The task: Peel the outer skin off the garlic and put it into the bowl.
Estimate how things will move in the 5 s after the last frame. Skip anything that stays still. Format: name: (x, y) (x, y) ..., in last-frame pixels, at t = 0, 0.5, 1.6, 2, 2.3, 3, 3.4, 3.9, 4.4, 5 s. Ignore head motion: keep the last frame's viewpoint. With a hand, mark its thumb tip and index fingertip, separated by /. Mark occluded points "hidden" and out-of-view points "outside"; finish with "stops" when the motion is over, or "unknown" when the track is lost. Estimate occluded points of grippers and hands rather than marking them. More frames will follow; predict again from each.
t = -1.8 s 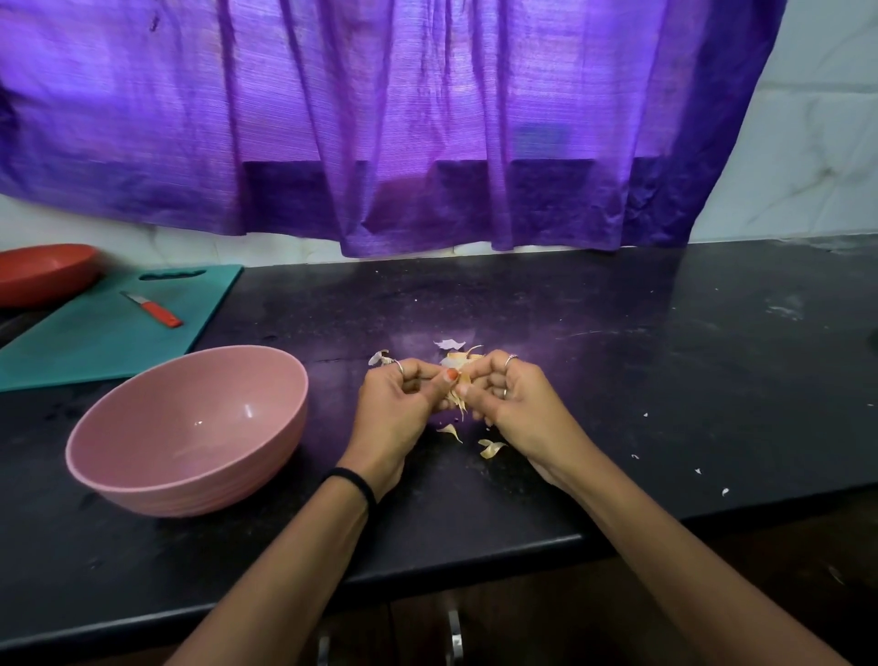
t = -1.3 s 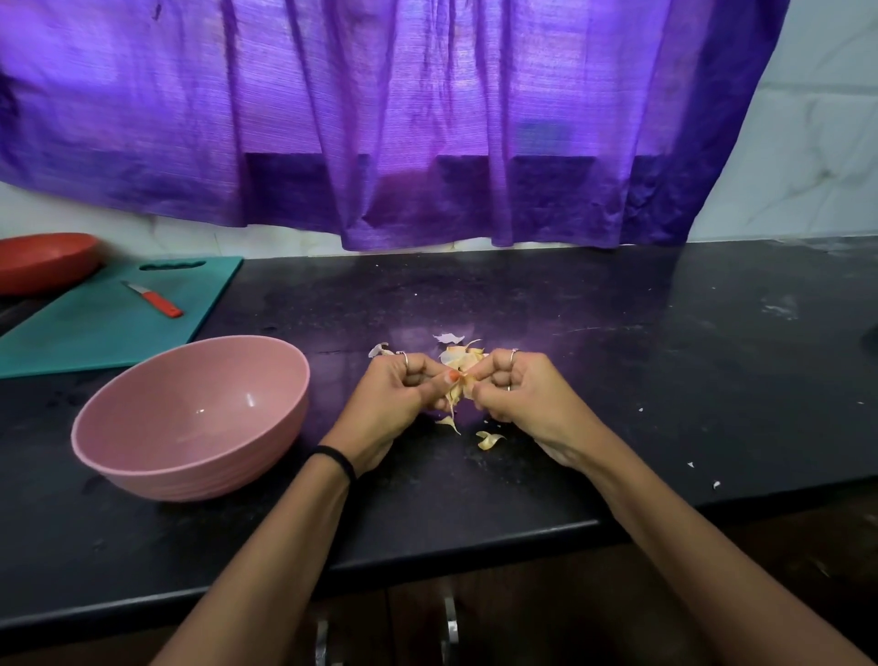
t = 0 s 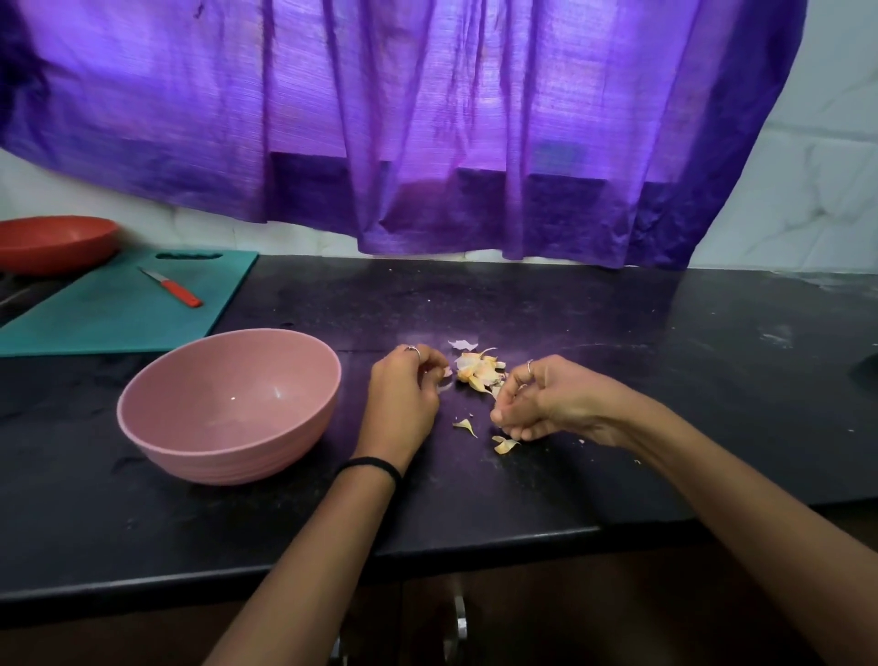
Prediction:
garlic clove: (499, 406) (495, 409) (492, 366) (490, 372) stops
left hand: (430, 367)/(444, 365) (433, 342)/(421, 388) (475, 368)/(483, 371) (485, 382)/(489, 384) (482, 382)/(487, 385) (471, 379)/(483, 369) (479, 373)/(501, 358) (484, 376)/(498, 367) (483, 372)/(495, 362) (476, 375)/(492, 368)
right hand: (491, 423)/(496, 415) (490, 407)/(501, 412) (496, 363)/(500, 371) (494, 367)/(494, 374) (494, 366)/(491, 376) (483, 381)/(482, 367) (491, 376)/(486, 371) (485, 376)/(488, 381) stops

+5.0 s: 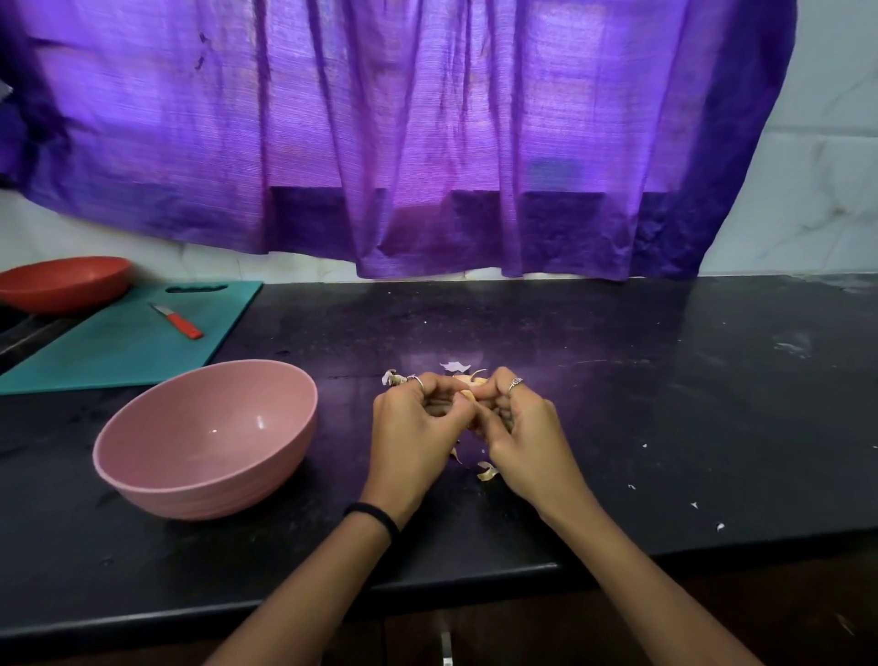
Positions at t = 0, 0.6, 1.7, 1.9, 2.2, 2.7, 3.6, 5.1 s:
left hand: (458, 400)/(473, 392) (459, 398)/(475, 394) (477, 399)/(483, 385) (486, 402)/(483, 392) (481, 402)/(478, 389) (478, 402)/(480, 392) stops
right hand: (472, 404)/(473, 407) (474, 403)/(471, 404) (483, 392)/(486, 388) (485, 393)/(475, 392) (480, 391)/(470, 390) (482, 395)/(471, 393) (485, 388)/(473, 388) (487, 394)/(477, 407)

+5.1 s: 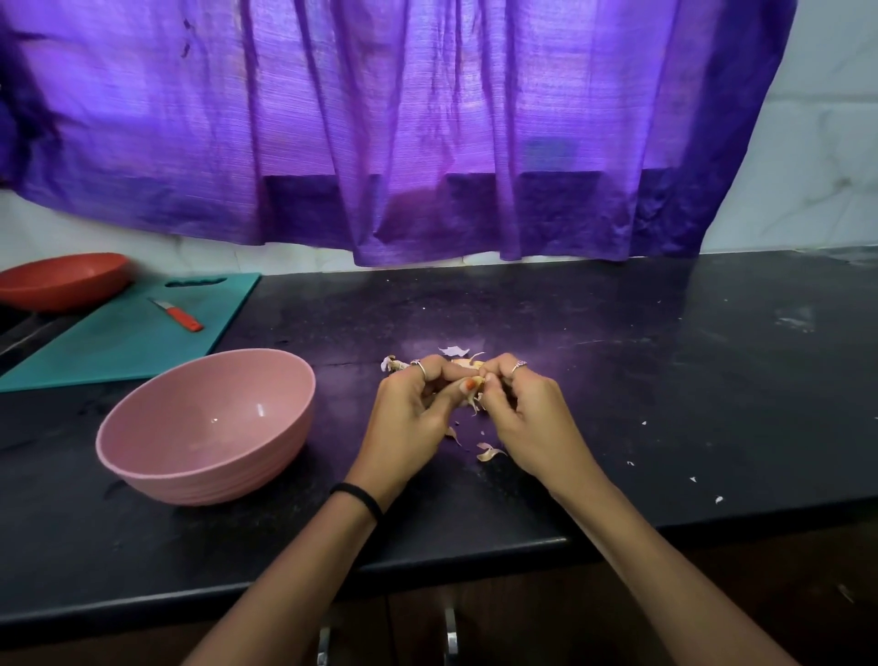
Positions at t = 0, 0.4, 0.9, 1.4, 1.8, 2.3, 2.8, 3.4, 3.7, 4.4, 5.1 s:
left hand: (469, 382)/(483, 377) (463, 374)/(478, 366) (466, 381)/(482, 373) (465, 386)/(483, 381) (463, 388)/(476, 387) (464, 389)/(469, 394) (468, 385)/(473, 393) (460, 376)/(470, 371) (466, 379)/(478, 376) (459, 382)/(468, 386) (471, 394)/(474, 403)

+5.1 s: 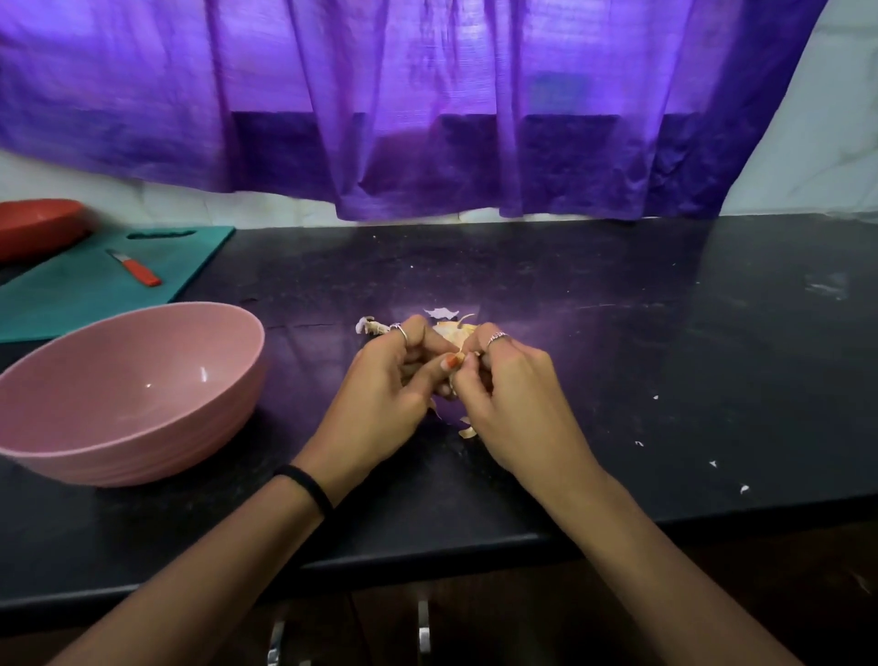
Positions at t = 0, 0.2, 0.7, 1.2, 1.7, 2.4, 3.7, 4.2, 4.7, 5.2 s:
garlic clove: (460, 361) (458, 360) (458, 362) (457, 357) (449, 344) (459, 349) (442, 342) (449, 346) (458, 349) (456, 351)
left hand: (455, 359)/(457, 370) (454, 361)/(459, 368) (456, 358)/(455, 365) (454, 350)/(461, 356) (443, 338)/(456, 332) (457, 350)/(467, 340) (448, 349)/(450, 329) (458, 356)/(452, 329) (458, 358)/(459, 345) (457, 364)/(458, 350)
right hand: (462, 349)/(462, 369) (463, 351)/(462, 367) (464, 356)/(461, 373) (467, 347)/(464, 367) (463, 337)/(445, 339) (468, 351)/(464, 355) (465, 346)/(462, 338) (474, 345)/(459, 342) (465, 352)/(464, 348) (459, 354)/(460, 355)

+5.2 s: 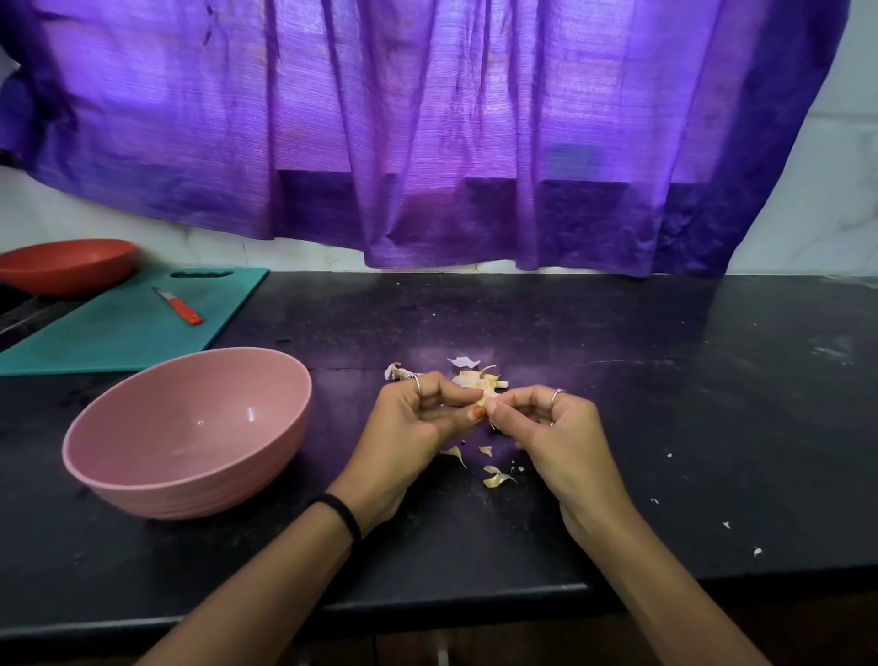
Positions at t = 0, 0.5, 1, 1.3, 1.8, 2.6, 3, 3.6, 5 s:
garlic clove: (483, 404) (486, 403) (469, 389) (467, 393) (477, 393) (479, 401) stops
left hand: (483, 416)/(485, 403) (483, 414)/(491, 400) (459, 390)/(472, 377) (460, 392)/(475, 375) (471, 399)/(483, 381) (463, 400)/(483, 399) (472, 400)/(490, 395) (472, 397)/(481, 378) (468, 393)/(487, 385)
right hand: (485, 406)/(486, 407) (487, 401)/(484, 403) (473, 409)/(473, 412) (490, 409)/(501, 409) (497, 390)/(484, 385) (483, 399)/(470, 403) (496, 393)/(484, 400) (486, 401)/(486, 397) (504, 399)/(503, 399)

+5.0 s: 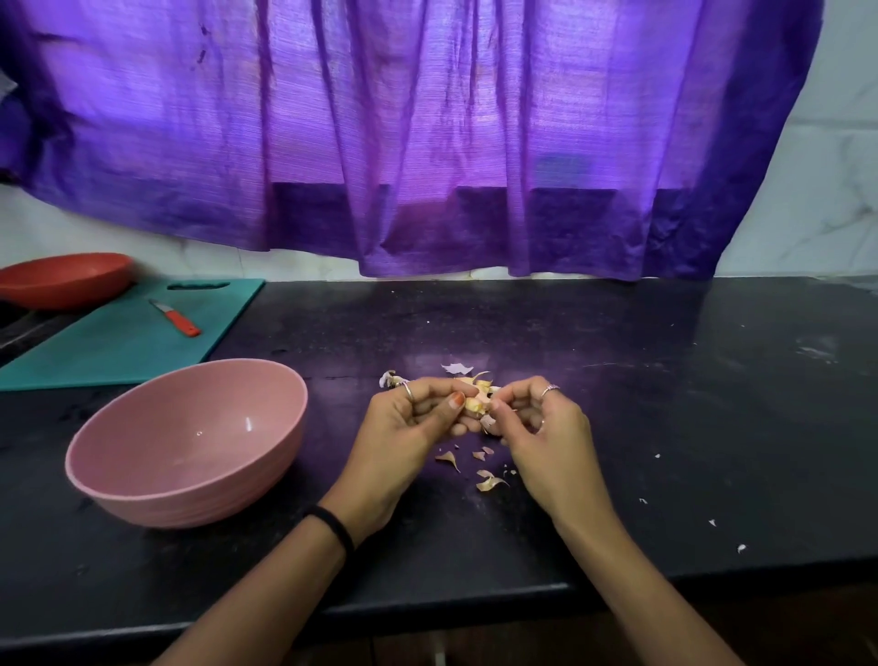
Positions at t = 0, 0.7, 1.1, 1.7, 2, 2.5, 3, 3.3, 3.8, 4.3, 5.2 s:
garlic clove: (472, 405) (465, 400) (468, 402) (463, 399) (461, 399) (469, 408) (473, 415) (476, 418) (478, 413) (480, 414) (509, 401)
left hand: (460, 399)/(478, 391) (454, 396)/(469, 384) (456, 399)/(471, 389) (451, 396)/(464, 387) (450, 394)/(461, 387) (465, 404)/(472, 405) (465, 411)/(465, 428) (468, 415)/(470, 430) (467, 411)/(476, 419) (473, 416)/(485, 414) (486, 435)/(484, 397)
right hand: (496, 404)/(494, 404) (473, 409)/(472, 408) (480, 406)/(477, 413) (499, 415)/(485, 410) (488, 400)/(472, 404) (473, 412)/(471, 412) (478, 418)/(476, 420) (481, 419)/(481, 425) (487, 406)/(478, 410) (488, 401)/(482, 404) (511, 395)/(502, 399)

